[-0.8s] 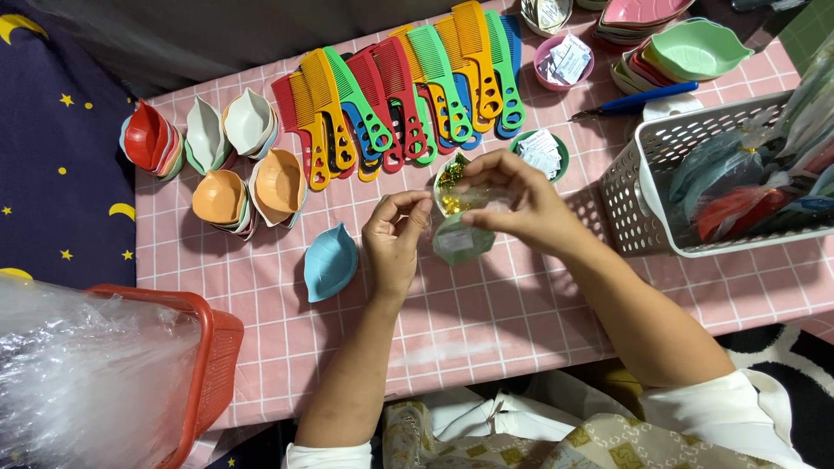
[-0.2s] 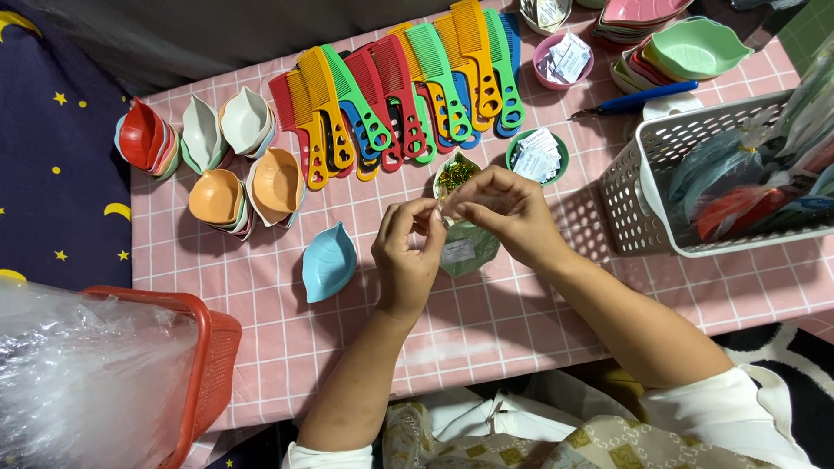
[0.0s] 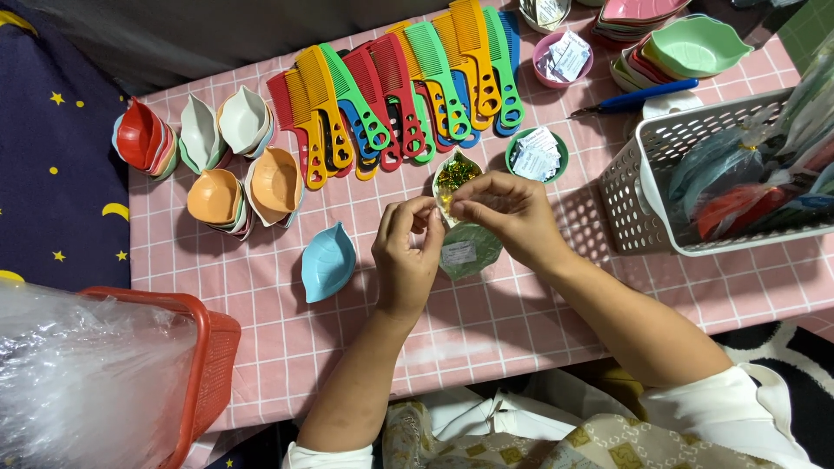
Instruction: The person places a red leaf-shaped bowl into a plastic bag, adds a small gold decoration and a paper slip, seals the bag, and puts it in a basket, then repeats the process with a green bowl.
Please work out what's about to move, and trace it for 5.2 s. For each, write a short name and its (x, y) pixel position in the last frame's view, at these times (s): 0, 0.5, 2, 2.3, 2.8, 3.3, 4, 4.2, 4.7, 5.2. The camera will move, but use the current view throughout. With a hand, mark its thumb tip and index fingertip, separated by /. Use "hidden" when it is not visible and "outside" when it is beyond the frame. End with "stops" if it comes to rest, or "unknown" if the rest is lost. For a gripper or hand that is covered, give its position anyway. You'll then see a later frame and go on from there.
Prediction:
left hand: (433, 211)/(433, 203) (441, 216)/(442, 207) (433, 216)/(433, 215) (435, 217)/(437, 215) (444, 224)/(447, 220) (432, 218)/(435, 220) (457, 227)/(452, 222) (452, 225)/(450, 223) (439, 220)/(437, 220) (441, 223)/(445, 221)
right hand: (448, 210)/(450, 196) (445, 211)/(444, 199) (440, 218)/(434, 211) (446, 214)/(437, 211) (452, 210)/(443, 209) (445, 225)/(442, 225) (461, 215)/(447, 217) (462, 218)/(448, 213) (455, 226)/(450, 217) (457, 219)/(450, 221)

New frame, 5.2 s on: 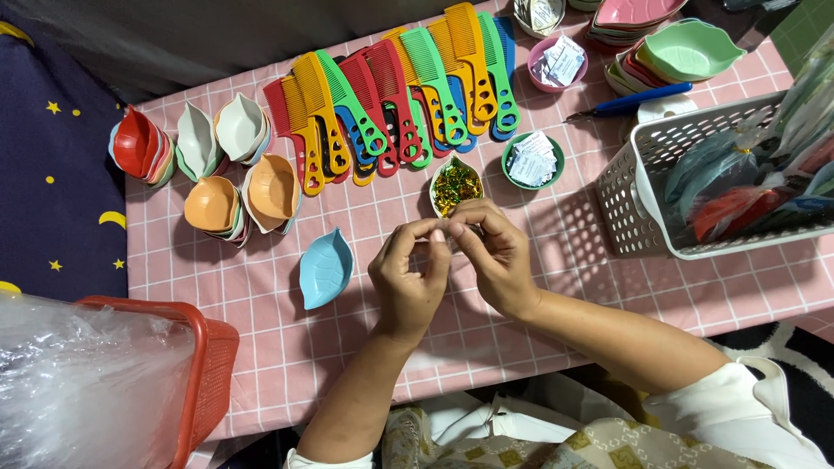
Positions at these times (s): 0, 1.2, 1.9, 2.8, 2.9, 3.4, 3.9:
green leaf-shaped bowl in clear plastic bag with paper slip: (463, 240) (460, 242) (464, 242) (453, 266) (459, 274) (436, 244) (409, 237)
left hand: (438, 229)/(442, 227) (439, 224)/(442, 220) (436, 229)/(439, 223) (451, 235)/(462, 210) (454, 237)/(470, 222) (406, 215)/(416, 201) (362, 200)/(374, 192)
right hand: (454, 225)/(447, 226) (450, 227)/(444, 228) (452, 225)/(450, 220) (451, 228)/(453, 221) (454, 229)/(455, 221) (451, 218)/(445, 181) (440, 243)/(438, 232)

